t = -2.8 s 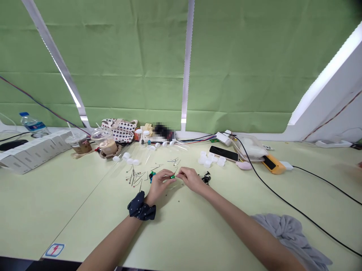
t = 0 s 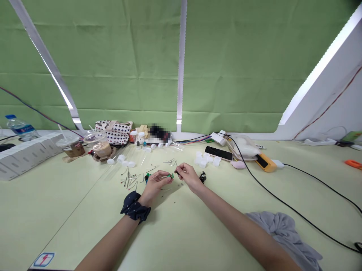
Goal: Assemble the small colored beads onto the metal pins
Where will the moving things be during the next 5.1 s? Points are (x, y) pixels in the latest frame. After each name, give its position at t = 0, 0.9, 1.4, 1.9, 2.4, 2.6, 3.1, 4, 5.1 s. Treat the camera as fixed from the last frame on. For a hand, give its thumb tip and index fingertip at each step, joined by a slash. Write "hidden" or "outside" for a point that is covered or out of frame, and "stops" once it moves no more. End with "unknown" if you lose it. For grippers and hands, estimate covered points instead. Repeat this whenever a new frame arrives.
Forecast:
small black bead: (176, 172) (182, 179) (182, 175) (182, 172) (176, 178) (176, 180) (176, 180) (174, 177) (176, 175)
left hand: (170, 179)/(169, 175) (167, 175)/(166, 172) (165, 174)/(165, 171) (164, 174)/(164, 171) (167, 176)/(168, 172) (169, 178)/(171, 175) stops
right hand: (176, 167)/(178, 171) (175, 170)/(178, 174) (178, 175)/(177, 171) (176, 174)/(176, 175) (171, 184)/(173, 188) (172, 186)/(173, 191) (174, 185)/(178, 188) (174, 180)/(177, 185) (177, 166)/(179, 184)

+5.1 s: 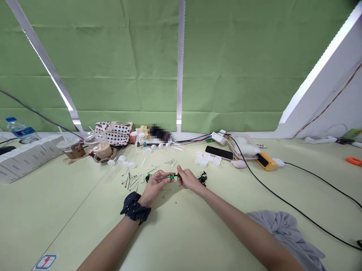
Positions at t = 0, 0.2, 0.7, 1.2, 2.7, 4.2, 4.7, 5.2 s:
metal pin with green beads: (171, 177) (172, 177) (168, 174) (163, 170) (165, 171) (170, 175) (169, 174) (171, 177)
small black bead: (177, 175) (177, 175) (173, 176) (183, 168) (181, 172) (174, 176) (174, 174) (176, 178)
left hand: (170, 179)/(169, 177) (170, 179)/(168, 177) (167, 177)/(167, 174) (162, 173)/(162, 169) (164, 174)/(164, 170) (168, 177)/(168, 174) (167, 177)/(167, 174) (169, 180)/(169, 176)
right hand: (178, 166)/(180, 184) (178, 165)/(179, 184) (173, 171)/(174, 180) (182, 163)/(181, 172) (180, 168)/(178, 170) (174, 172)/(178, 174) (174, 171)/(176, 173) (175, 169)/(176, 175)

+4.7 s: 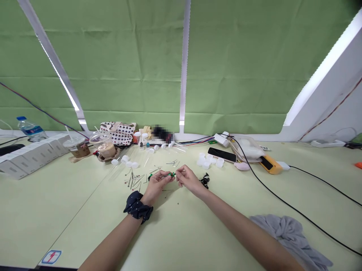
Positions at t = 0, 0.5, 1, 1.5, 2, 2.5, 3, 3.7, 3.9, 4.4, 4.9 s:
right hand: (176, 172)/(179, 173) (178, 169)/(179, 175) (177, 170)/(179, 179) (177, 169)/(179, 180) (177, 170)/(179, 182) (176, 171)/(179, 175) (176, 170)/(178, 182) (178, 168)/(178, 178) (176, 171)/(177, 176) (175, 173)/(179, 183) (175, 173)/(177, 183)

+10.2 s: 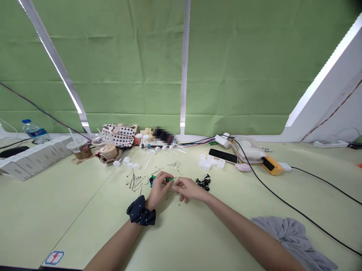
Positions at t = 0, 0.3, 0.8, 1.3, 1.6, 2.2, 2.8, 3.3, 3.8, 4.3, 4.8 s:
metal pin with green beads: (169, 180) (170, 182) (175, 180) (175, 173) (176, 169) (173, 175) (168, 180) (167, 185) (157, 181) (163, 182) (168, 190)
small clear plastic bottle: hidden hidden hidden hidden (148, 162) (171, 177) (168, 180) (169, 182) (161, 176) (166, 179) (171, 185)
left hand: (173, 181)/(175, 178) (174, 183)/(176, 181) (172, 179)/(173, 173) (149, 165)/(147, 161) (153, 161)/(152, 153) (175, 180)/(176, 169) (173, 181)/(174, 170) (173, 183)/(174, 172) (164, 176)/(163, 168) (170, 180)/(166, 174) (176, 186)/(173, 178)
right hand: (173, 187)/(177, 189) (177, 174)/(176, 178) (179, 174)/(177, 174) (179, 173)/(178, 174) (186, 163)/(182, 171) (185, 165)/(183, 174) (180, 172)/(178, 171) (178, 176)/(175, 178) (174, 202)/(175, 200) (183, 176)/(180, 180) (183, 170)/(178, 172)

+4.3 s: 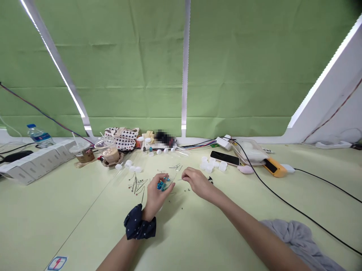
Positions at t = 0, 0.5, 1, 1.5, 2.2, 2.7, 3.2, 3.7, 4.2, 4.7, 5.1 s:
metal pin with green beads: (165, 185) (171, 193) (170, 191) hidden hidden hidden hidden hidden hidden (149, 153) (149, 153)
small clear plastic bottle: (168, 181) (173, 188) (173, 186) (172, 193) (175, 195) (177, 198) (175, 194) (147, 154) (148, 151) stops
white bottle cap: hidden hidden (208, 164) (179, 174) (173, 183) (175, 185) (175, 186) (146, 146) stops
left hand: (172, 183)/(169, 176) (178, 189)/(175, 181) (176, 188)/(173, 180) (178, 189)/(170, 174) (177, 190)/(168, 171) (179, 192)/(170, 172) (179, 191)/(173, 178) (153, 153)/(145, 145) (151, 147)/(144, 142) (149, 158)/(142, 145) (146, 168)/(145, 166)
right hand: (186, 179)/(182, 183) (185, 173)/(181, 175) (207, 169)/(206, 166) (180, 177)/(178, 171) (173, 188)/(169, 180) (174, 189)/(170, 181) (174, 195)/(172, 182) (197, 160)/(195, 155) (197, 161)/(194, 163) (197, 163)/(195, 166) (194, 174)/(194, 175)

